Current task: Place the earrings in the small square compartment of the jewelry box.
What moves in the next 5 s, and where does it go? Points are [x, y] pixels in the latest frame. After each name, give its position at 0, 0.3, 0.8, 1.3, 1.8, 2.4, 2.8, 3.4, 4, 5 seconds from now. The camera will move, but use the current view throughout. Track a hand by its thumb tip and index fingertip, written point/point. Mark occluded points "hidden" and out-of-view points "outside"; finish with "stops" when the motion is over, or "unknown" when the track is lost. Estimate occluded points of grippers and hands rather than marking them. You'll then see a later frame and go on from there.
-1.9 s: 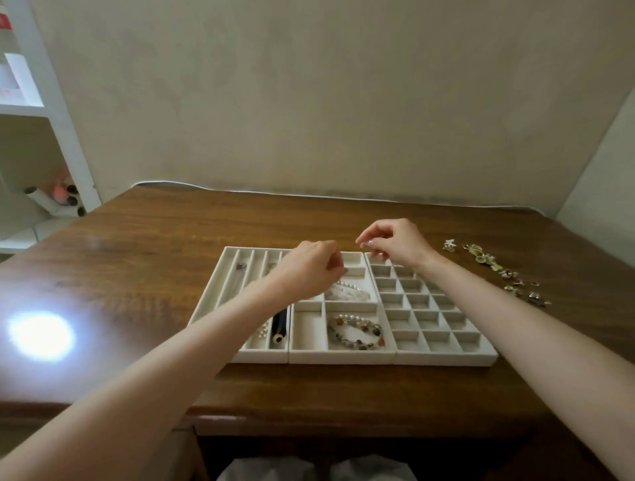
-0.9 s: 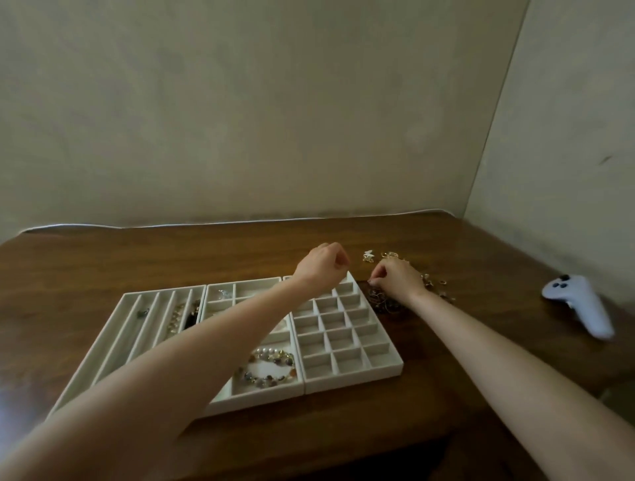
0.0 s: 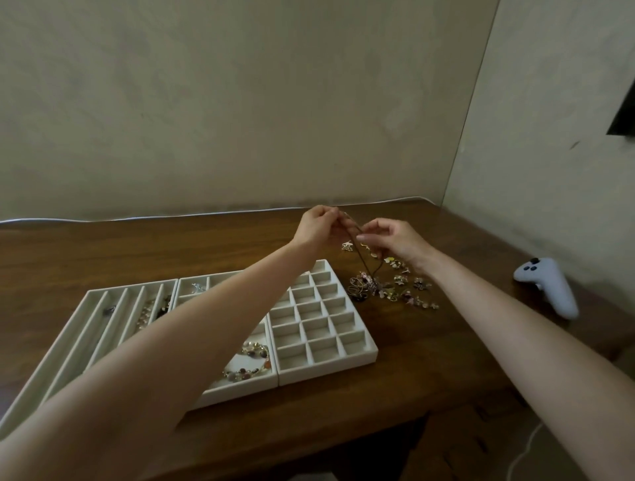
brown cord necklace: [364, 253] [345, 246] [336, 262] [340, 271] stops
silver chain necklace: [368, 285] [368, 285] [376, 285] [377, 283] [377, 233] [371, 211] [362, 211] [362, 221] [358, 225] [333, 224]
left hand: [335, 211]/[345, 218] [322, 204]/[333, 208] [343, 229]/[345, 232] [350, 252]/[342, 239] [370, 256]/[368, 238] [356, 221]/[365, 227] [343, 206]/[360, 217] [336, 212]/[340, 226] [357, 239]/[357, 236] [337, 213]/[346, 219]
right hand: [358, 241]/[359, 237] [372, 263]/[368, 259] [375, 281]/[376, 279] [383, 281]/[381, 278] [383, 219]/[383, 222] [390, 193]/[388, 196] [371, 217]/[370, 205] [379, 211]/[374, 207] [364, 207]/[357, 201] [351, 228]/[345, 211]

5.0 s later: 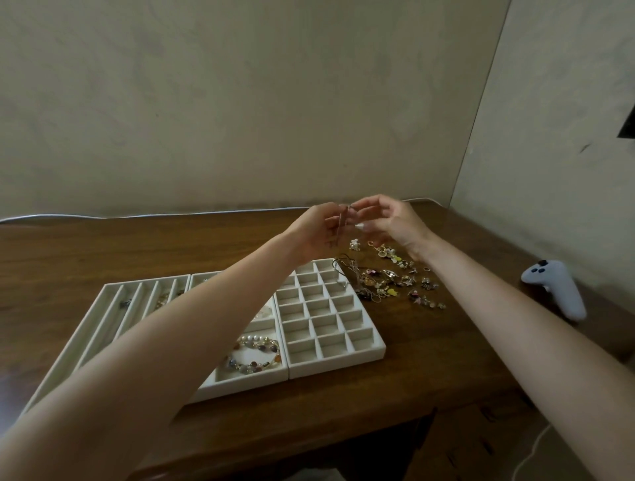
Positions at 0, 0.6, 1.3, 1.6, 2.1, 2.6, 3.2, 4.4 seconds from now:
silver chain necklace: [342, 223] [368, 208] [371, 215] [364, 210] [302, 205] [196, 196] [109, 218] [107, 303]
left hand: [346, 212]/[356, 218] [352, 209]/[365, 200] [323, 222]/[328, 227] [316, 215]/[327, 226] [265, 209]/[297, 234] [211, 240]/[223, 250] [142, 274]/[141, 258] [118, 348]/[118, 351]
right hand: [360, 227]/[355, 211] [389, 213]/[383, 213] [420, 207]/[413, 204] [410, 202]/[380, 207] [333, 184]/[302, 178] [208, 131]/[200, 118] [133, 142]/[123, 126] [142, 236]/[134, 235]

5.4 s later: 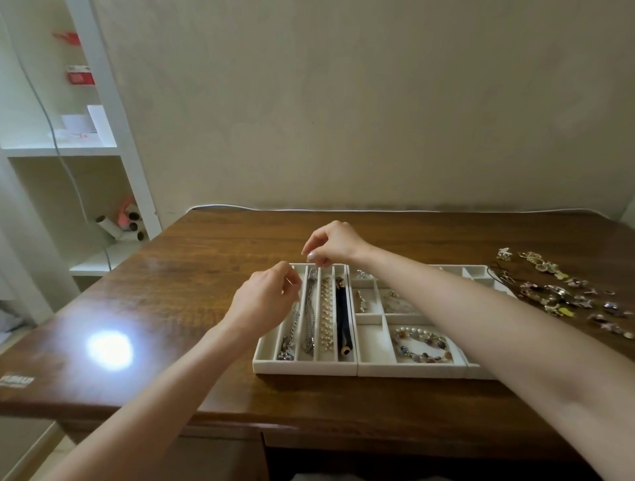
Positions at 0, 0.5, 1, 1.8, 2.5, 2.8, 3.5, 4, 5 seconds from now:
brown cord necklace: [503, 277] [503, 277] [503, 277] [541, 252] [531, 235] [517, 237] [480, 237] [478, 236] [461, 235]
silver chain necklace: [310, 312] [327, 283] stops
left hand: [296, 280]/[298, 284] [357, 275]/[358, 275] [476, 270]/[475, 260] [527, 260]/[502, 229] [537, 205]/[525, 216] [508, 205]/[514, 212] [457, 199]/[464, 190] [456, 201]/[463, 181] [443, 193]/[443, 174]
right hand: [315, 258]/[307, 255] [371, 253]/[363, 255] [534, 264]/[521, 261] [541, 225]/[542, 227] [527, 206]/[528, 196] [520, 202]/[517, 192] [490, 199]/[483, 196] [466, 195]/[464, 200] [467, 192]/[468, 198]

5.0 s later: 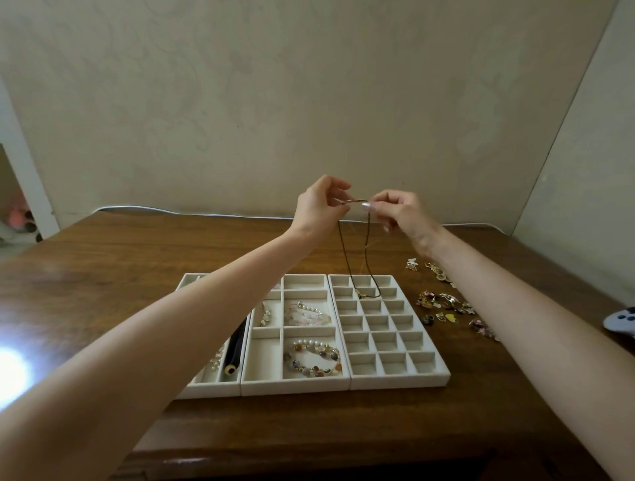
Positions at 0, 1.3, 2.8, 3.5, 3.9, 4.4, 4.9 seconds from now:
brown cord necklace: [357, 248] [349, 235] [364, 238] [365, 239] [365, 240] [359, 240] [355, 267]
left hand: [345, 205]/[346, 187] [334, 206]/[334, 216] [343, 249]/[343, 263] [336, 255]/[338, 256] [327, 251]/[350, 266] [331, 242]/[322, 234] [336, 223]/[340, 236]
right hand: [365, 206]/[366, 212] [376, 223]/[375, 216] [404, 190]/[388, 198] [406, 191]/[384, 200] [407, 191]/[382, 199] [400, 198]/[381, 200] [346, 254]/[348, 251]

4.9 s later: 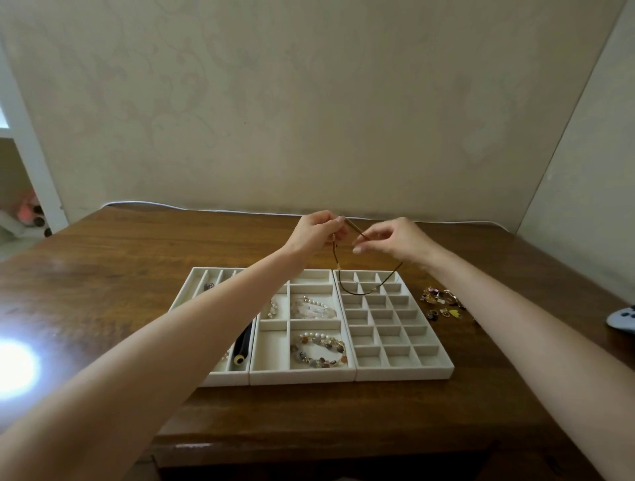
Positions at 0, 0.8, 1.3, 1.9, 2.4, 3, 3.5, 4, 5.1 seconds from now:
brown cord necklace: [361, 262] [338, 230] [304, 255] [257, 230] [202, 206] [151, 279] [146, 309] [155, 313] [206, 312]
left hand: [342, 219]/[347, 231] [304, 251]/[305, 260] [320, 219]/[318, 210] [292, 216]/[290, 209] [233, 264]/[246, 271] [166, 307]/[162, 308] [182, 324]/[169, 331] [181, 322]/[157, 342] [353, 271]/[355, 270]
right hand: [352, 249]/[354, 247] [376, 184]/[374, 193] [302, 211]/[306, 211] [289, 192]/[281, 180] [269, 157]/[262, 149] [205, 242]/[204, 241] [202, 270]/[194, 267] [228, 257]/[197, 269] [423, 277]/[412, 278]

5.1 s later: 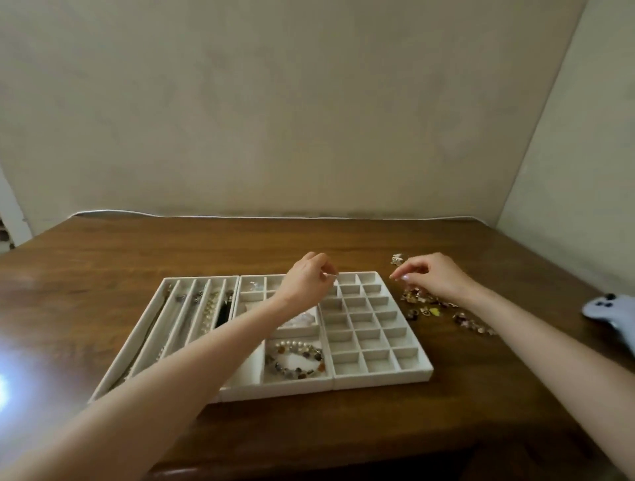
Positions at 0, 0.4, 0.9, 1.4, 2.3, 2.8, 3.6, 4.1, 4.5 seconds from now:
beaded dangling earring: [411, 296] [414, 300] [414, 289] [367, 283] [277, 320] [254, 364] [250, 372] hidden hidden
shiny metal earring: hidden hidden hidden hidden [434, 295] [434, 295] [434, 293] [433, 292] [380, 275]
left hand: [331, 274]/[334, 273] [374, 288]/[376, 288] [375, 286]/[380, 287] [365, 284]/[356, 279] [279, 323]/[272, 326] [256, 347]/[240, 353] [339, 298]/[337, 297] [376, 283]/[374, 277] [377, 279]/[378, 262]
right hand: [403, 277]/[391, 279] [403, 296]/[405, 289] [414, 282]/[410, 278] [365, 280]/[365, 270] [308, 300]/[303, 299] [338, 285]/[333, 284] [375, 284]/[372, 284] [430, 294]/[431, 289] [379, 276]/[381, 266]

